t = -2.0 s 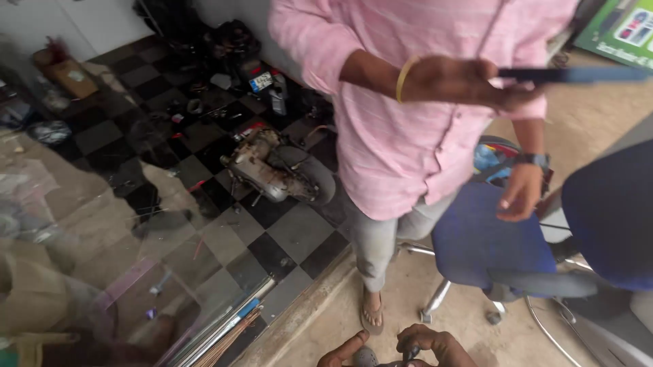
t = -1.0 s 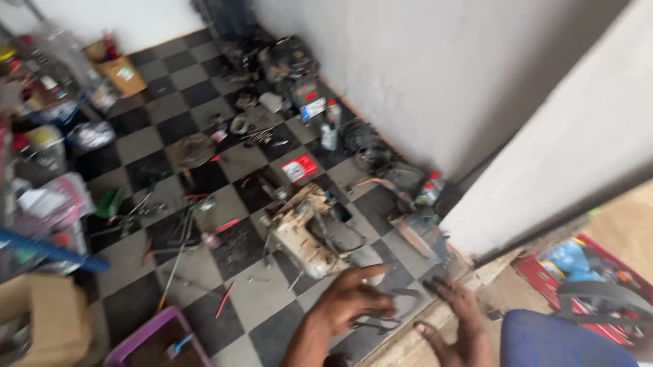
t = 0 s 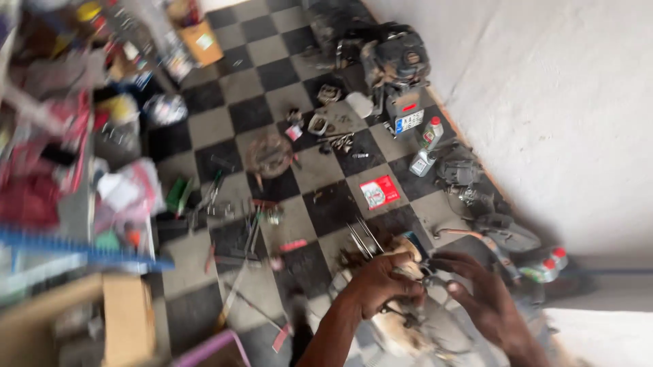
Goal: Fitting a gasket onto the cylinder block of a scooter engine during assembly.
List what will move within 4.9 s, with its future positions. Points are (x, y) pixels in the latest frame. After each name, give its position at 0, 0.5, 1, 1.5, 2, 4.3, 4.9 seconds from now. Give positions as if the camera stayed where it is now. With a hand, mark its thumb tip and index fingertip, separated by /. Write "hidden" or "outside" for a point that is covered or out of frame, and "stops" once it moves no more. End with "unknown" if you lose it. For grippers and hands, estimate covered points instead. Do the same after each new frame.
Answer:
black cylinder gasket: (416, 283) (364, 148) (371, 59) (454, 53) (430, 123) hidden (394, 81)
left hand: (418, 287)/(419, 260) (357, 147)/(371, 141) (383, 38)/(396, 58) (465, 39)/(468, 76) (448, 87)/(446, 132) unknown
right hand: (446, 282)/(441, 264) (369, 149)/(377, 143) (404, 49)/(407, 53) (468, 33)/(473, 48) (430, 138)/(430, 138) (305, 203)/(311, 209) (290, 240)/(296, 245)

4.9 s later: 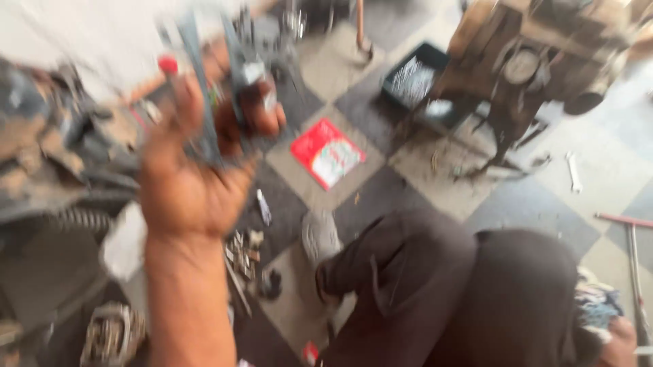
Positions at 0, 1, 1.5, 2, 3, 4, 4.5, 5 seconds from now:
black cylinder gasket: (219, 92) (493, 144) (486, 143) (495, 155) (486, 194) (464, 182) (468, 180) (454, 165)
left hand: (181, 92)/(232, 55) (449, 108)/(481, 108) (437, 96)/(472, 91) (445, 106)/(482, 97) (463, 156)/(475, 129) (437, 143)/(447, 119) (433, 145)/(446, 116) (422, 131)/(440, 109)

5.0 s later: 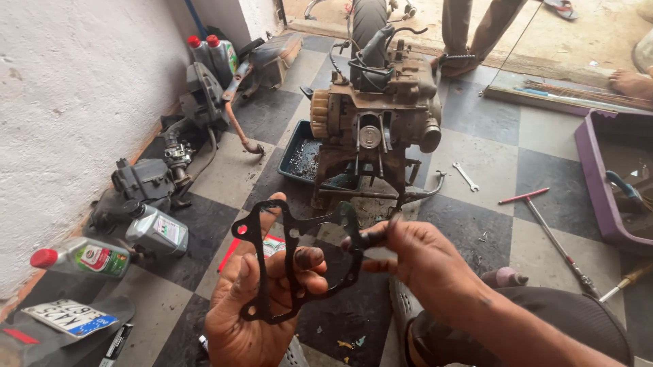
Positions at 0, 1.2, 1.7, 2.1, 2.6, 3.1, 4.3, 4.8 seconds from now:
black cylinder gasket: (296, 257) (317, 255) (358, 305) (373, 301) (361, 299) (352, 297) (351, 289) (358, 288)
left hand: (239, 256)/(269, 211) (282, 288)/(287, 223) (290, 287)/(298, 232) (350, 298)/(331, 249) (308, 273)/(307, 238) (306, 274)/(301, 237) (295, 276)/(292, 226) (308, 271)/(302, 225)
right hand: (394, 225)/(362, 239) (376, 240)/(371, 240) (393, 293)/(390, 276) (385, 298)/(380, 278) (419, 234)/(403, 239) (383, 266)/(377, 275) (421, 235)/(383, 223) (381, 271)/(383, 275)

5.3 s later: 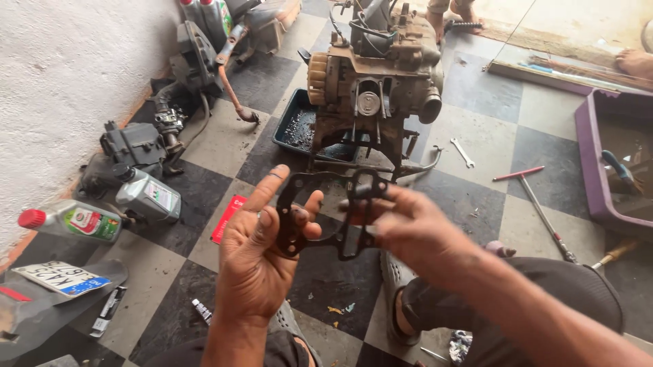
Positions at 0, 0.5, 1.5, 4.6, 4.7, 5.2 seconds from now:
black cylinder gasket: (332, 213) (345, 208) (309, 193) (357, 136) (360, 141) (376, 156)
left hand: (264, 211)/(279, 172) (289, 215)/(298, 177) (248, 206)/(261, 162) (315, 131)/(326, 113) (317, 135)/(326, 116) (347, 141)/(328, 124)
right hand: (377, 199)/(358, 202) (387, 185)/(353, 209) (373, 206)/(351, 210) (474, 277)/(472, 264) (470, 256)/(467, 243) (408, 169)/(417, 147)

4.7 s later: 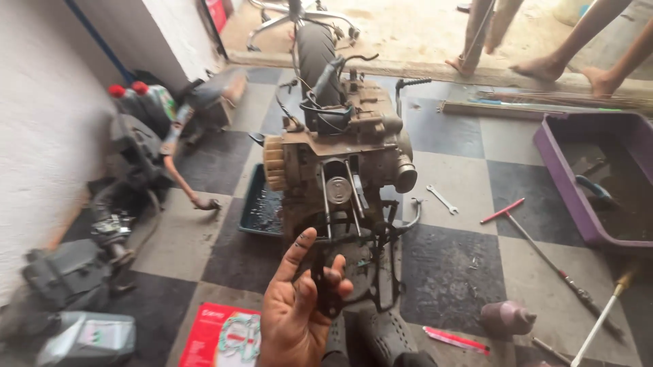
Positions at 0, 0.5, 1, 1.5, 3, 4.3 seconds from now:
black cylinder gasket: (357, 267) (373, 260) (375, 239) (378, 241) (381, 243) hidden
left hand: (303, 280)/(308, 235) (338, 254)/(309, 229) (344, 244)/(312, 223) (344, 244)/(307, 219) (339, 255)/(275, 243) unknown
right hand: (502, 343)/(492, 323) (413, 265)/(415, 234) (404, 239)/(411, 219) (407, 243)/(408, 234) (394, 266)/(396, 250) unknown

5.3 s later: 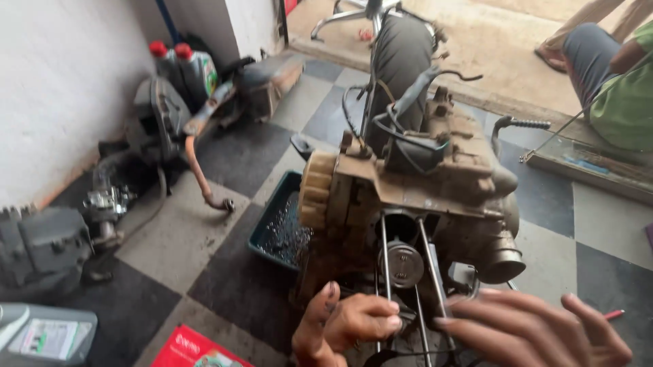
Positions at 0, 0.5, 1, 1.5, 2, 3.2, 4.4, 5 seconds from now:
black cylinder gasket: (418, 357) (456, 366) (460, 361) (468, 356) (466, 354) (477, 354) (464, 346) (310, 329)
left hand: (382, 349)/(329, 285) (383, 358)/(330, 289) (389, 357)/(329, 291) (382, 351)/(323, 288) (378, 353)/(326, 286) (355, 365)/(315, 292) (387, 331)/(365, 294) unknown
right hand: (478, 351)/(461, 311) outside/(444, 339) outside/(458, 319) (433, 365)/(442, 293) (431, 365)/(440, 286) outside/(534, 338) (481, 340)/(522, 323) outside

